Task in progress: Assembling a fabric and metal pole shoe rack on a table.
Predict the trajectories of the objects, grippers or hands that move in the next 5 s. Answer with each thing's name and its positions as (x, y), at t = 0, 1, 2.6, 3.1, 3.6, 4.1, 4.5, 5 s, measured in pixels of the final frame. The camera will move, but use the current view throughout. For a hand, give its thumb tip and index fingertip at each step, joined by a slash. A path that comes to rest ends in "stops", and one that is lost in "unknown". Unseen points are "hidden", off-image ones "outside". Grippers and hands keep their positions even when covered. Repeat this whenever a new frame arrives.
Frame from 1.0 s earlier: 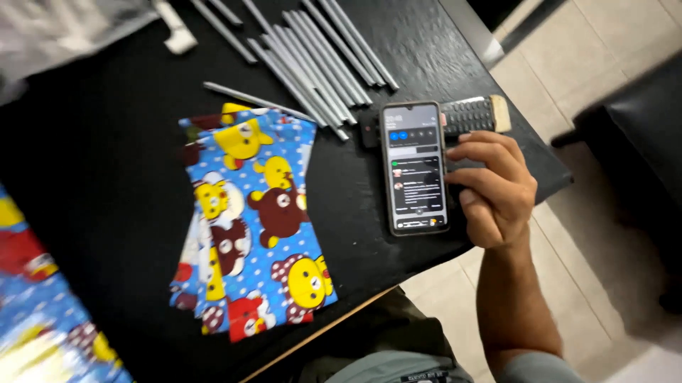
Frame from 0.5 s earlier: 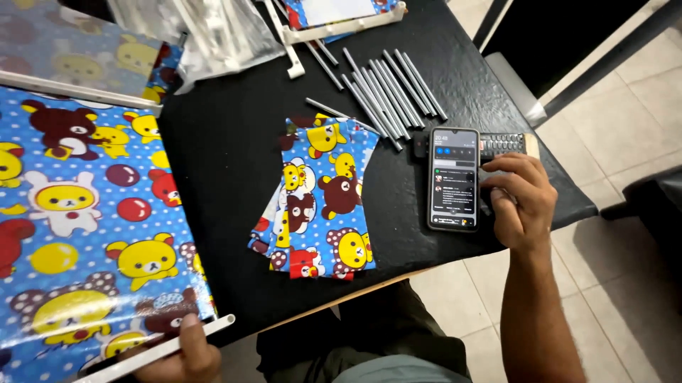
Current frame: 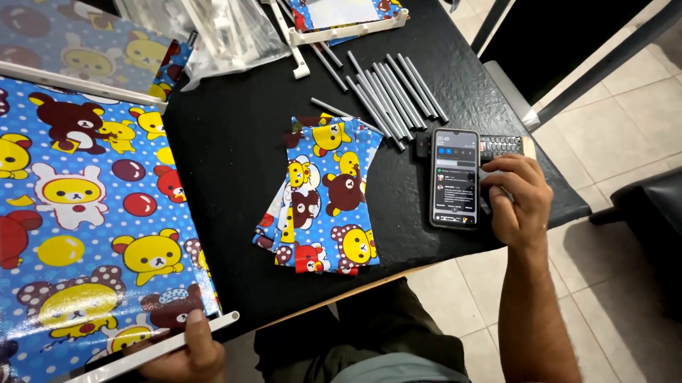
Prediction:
blue bear-print fabric shoe rack section with white plastic frame: (91, 202) (93, 199) (95, 198) (94, 198) (65, 202) (58, 204) (61, 200) outside
left hand: (196, 319)/(140, 324) (199, 317)/(130, 322) (191, 322)/(164, 324) (194, 317)/(125, 322) (192, 315)/(138, 310) (185, 313)/(147, 305) (129, 323)/(81, 314) (66, 202)/(24, 194)
right hand: (496, 190)/(482, 185) (497, 191)/(484, 186) (451, 227)/(452, 197) (454, 226)/(456, 183) (482, 197)/(477, 172) (481, 192)/(476, 170) (492, 190)/(486, 171) (496, 186)/(487, 171)

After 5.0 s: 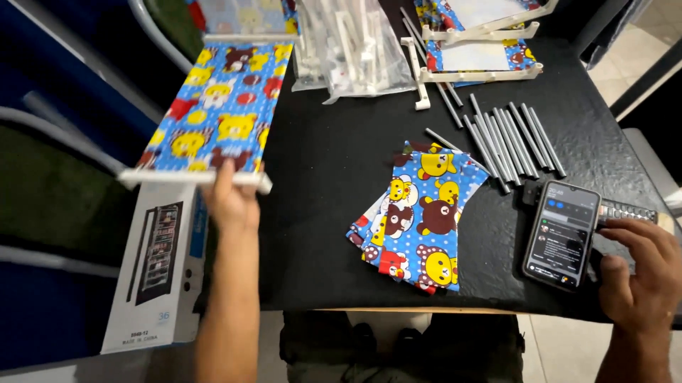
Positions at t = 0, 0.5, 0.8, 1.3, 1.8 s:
blue bear-print fabric shoe rack section with white plastic frame: (222, 94) (264, 100) (261, 105) (313, 91) (302, 99)
left hand: (233, 163)/(210, 151) (279, 158)/(285, 160) (265, 166)/(274, 165) (301, 158)/(291, 155) (298, 178)/(256, 162)
right hand: (613, 251)/(604, 234) (611, 251)/(603, 231) (613, 250)/(605, 232) (608, 243)/(602, 231) (609, 260)/(643, 234)

